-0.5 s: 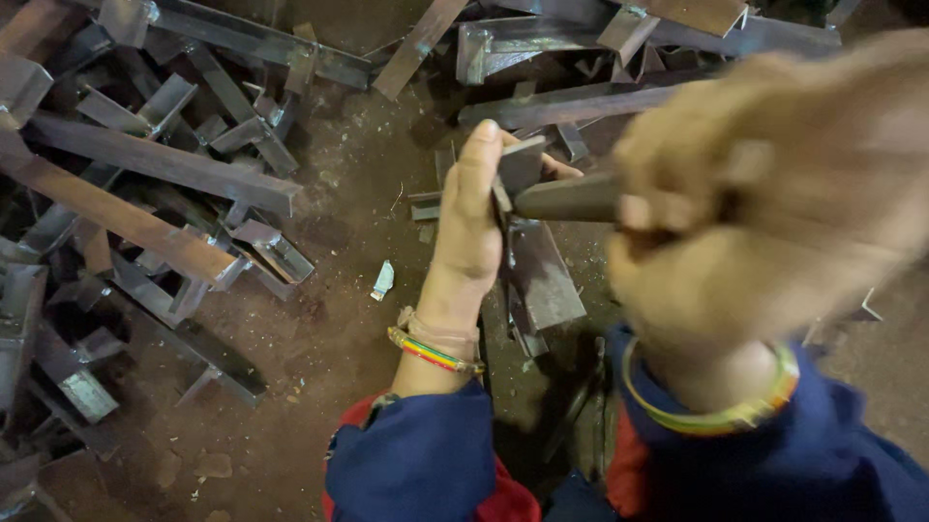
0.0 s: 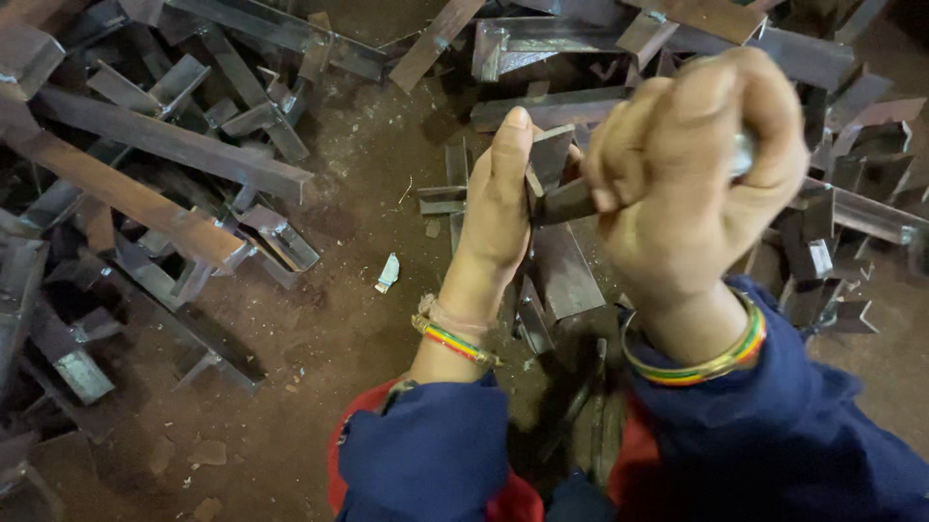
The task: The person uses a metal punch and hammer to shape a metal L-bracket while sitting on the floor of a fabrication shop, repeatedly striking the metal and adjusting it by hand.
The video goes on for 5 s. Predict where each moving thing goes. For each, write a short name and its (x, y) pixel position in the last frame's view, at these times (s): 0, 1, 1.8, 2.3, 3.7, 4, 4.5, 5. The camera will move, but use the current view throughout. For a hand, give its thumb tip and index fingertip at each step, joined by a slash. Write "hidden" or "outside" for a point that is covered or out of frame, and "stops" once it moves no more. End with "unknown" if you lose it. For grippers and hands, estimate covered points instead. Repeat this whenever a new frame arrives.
welded steel angle bracket: (556, 232) (560, 232) (577, 244) (554, 226) (564, 230) (563, 226) (563, 232) (554, 231)
dark metal chisel punch: (588, 196) (636, 200) (597, 188) (704, 233) (588, 199) (698, 162) (586, 196) (576, 206)
left hand: (509, 113)/(569, 151) (516, 110)/(577, 130) (552, 110)/(582, 162) (510, 106)/(564, 153) (531, 105)/(572, 149) (524, 111)/(577, 149) (521, 114)/(575, 140) (503, 107)/(567, 133)
right hand: (723, 98)/(671, 138) (830, 23)/(756, 105) (593, 207)/(590, 175) (710, 90)/(726, 139) (738, 93)/(677, 146) (760, 56)/(679, 141) (734, 64)/(658, 148) (698, 74)/(642, 160)

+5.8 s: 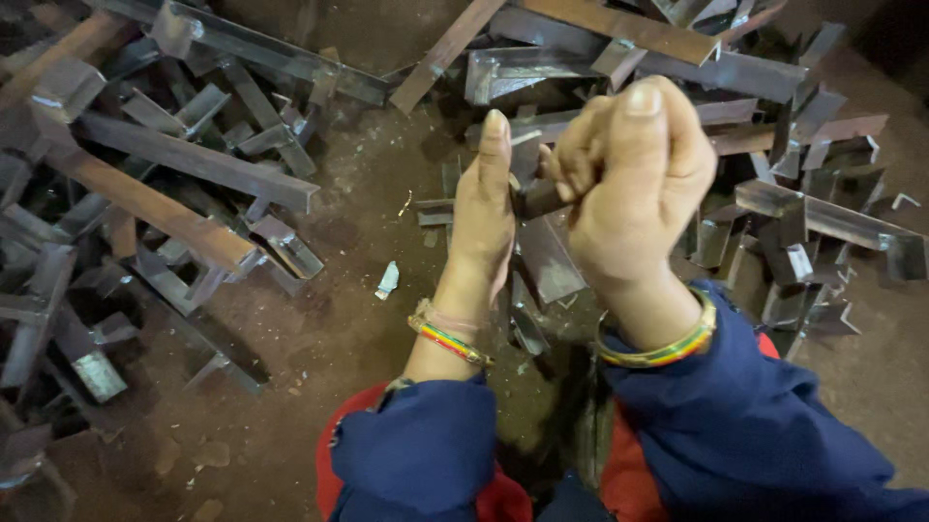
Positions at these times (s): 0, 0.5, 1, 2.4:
welded steel angle bracket: (540, 232) (546, 235) (553, 236) (507, 199)
dark metal chisel punch: (552, 197) (562, 199) (560, 198) (557, 263)
left hand: (490, 117)/(527, 164) (498, 118)/(550, 156) (519, 116)/(560, 161) (455, 102)/(515, 125)
right hand: (656, 87)/(617, 170) (677, 69)/(633, 146) (663, 93)/(633, 173) (647, 327)/(618, 357)

